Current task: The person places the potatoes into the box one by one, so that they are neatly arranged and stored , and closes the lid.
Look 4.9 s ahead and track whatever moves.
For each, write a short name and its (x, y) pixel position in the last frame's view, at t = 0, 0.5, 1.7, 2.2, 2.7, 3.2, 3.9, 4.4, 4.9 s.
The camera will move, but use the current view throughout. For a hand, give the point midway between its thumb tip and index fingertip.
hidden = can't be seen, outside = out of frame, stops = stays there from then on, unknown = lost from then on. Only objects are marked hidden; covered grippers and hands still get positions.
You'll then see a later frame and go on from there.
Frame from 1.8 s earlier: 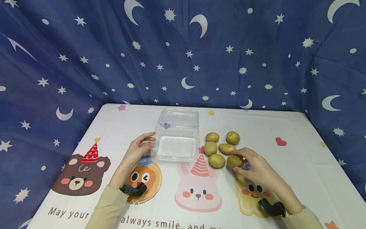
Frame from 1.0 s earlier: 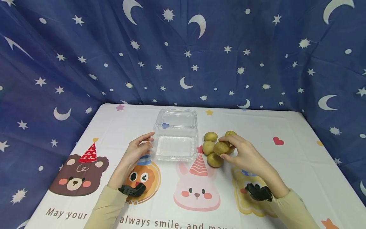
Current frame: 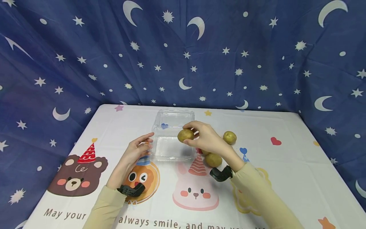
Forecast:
dark round potato: (185, 135) (171, 135) (161, 139) stops
right hand: (184, 136) (168, 134) (163, 138) (163, 138) (163, 138) (168, 137) (182, 136) (200, 130) (217, 124)

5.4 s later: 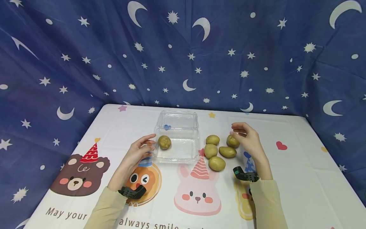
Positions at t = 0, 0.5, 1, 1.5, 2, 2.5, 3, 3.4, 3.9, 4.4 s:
round yellow potato: (233, 141) (233, 141) (233, 141) (234, 141) (233, 141) (233, 141) (233, 140) (234, 138) (232, 137) (230, 134)
right hand: (231, 129) (233, 133) (231, 135) (230, 137) (230, 138) (231, 137) (231, 136) (231, 135) (230, 133) (227, 132)

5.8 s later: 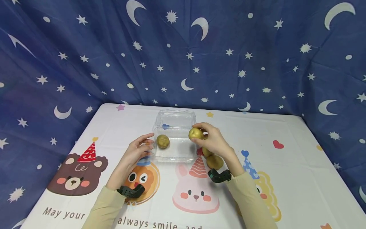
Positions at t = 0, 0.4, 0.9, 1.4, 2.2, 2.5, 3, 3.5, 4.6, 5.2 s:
round yellow potato: (196, 135) (187, 136) (179, 140) stops
right hand: (192, 133) (183, 135) (175, 138) (172, 139) (171, 141) (172, 141) (176, 141) (177, 141) (194, 145) (211, 143)

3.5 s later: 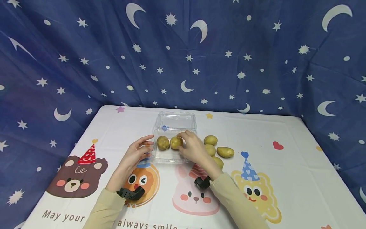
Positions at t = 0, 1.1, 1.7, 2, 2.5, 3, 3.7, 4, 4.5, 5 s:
right hand: (177, 142) (194, 146) (211, 145) (218, 147) (222, 148) (222, 150) (224, 152) stops

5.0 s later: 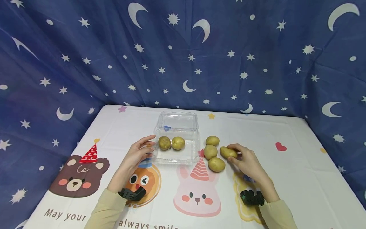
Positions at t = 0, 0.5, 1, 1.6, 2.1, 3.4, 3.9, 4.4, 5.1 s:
elongated yellow potato: (228, 153) (227, 149) (223, 143) (210, 139) (198, 139) (186, 137) (188, 141) stops
right hand: (228, 153) (226, 149) (222, 143) (209, 139) (197, 138) (185, 138) (186, 139) (186, 141) (190, 147)

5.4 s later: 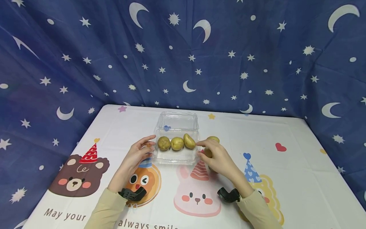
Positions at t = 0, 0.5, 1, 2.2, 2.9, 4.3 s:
right hand: (197, 149) (206, 153) (214, 158) (216, 164) stops

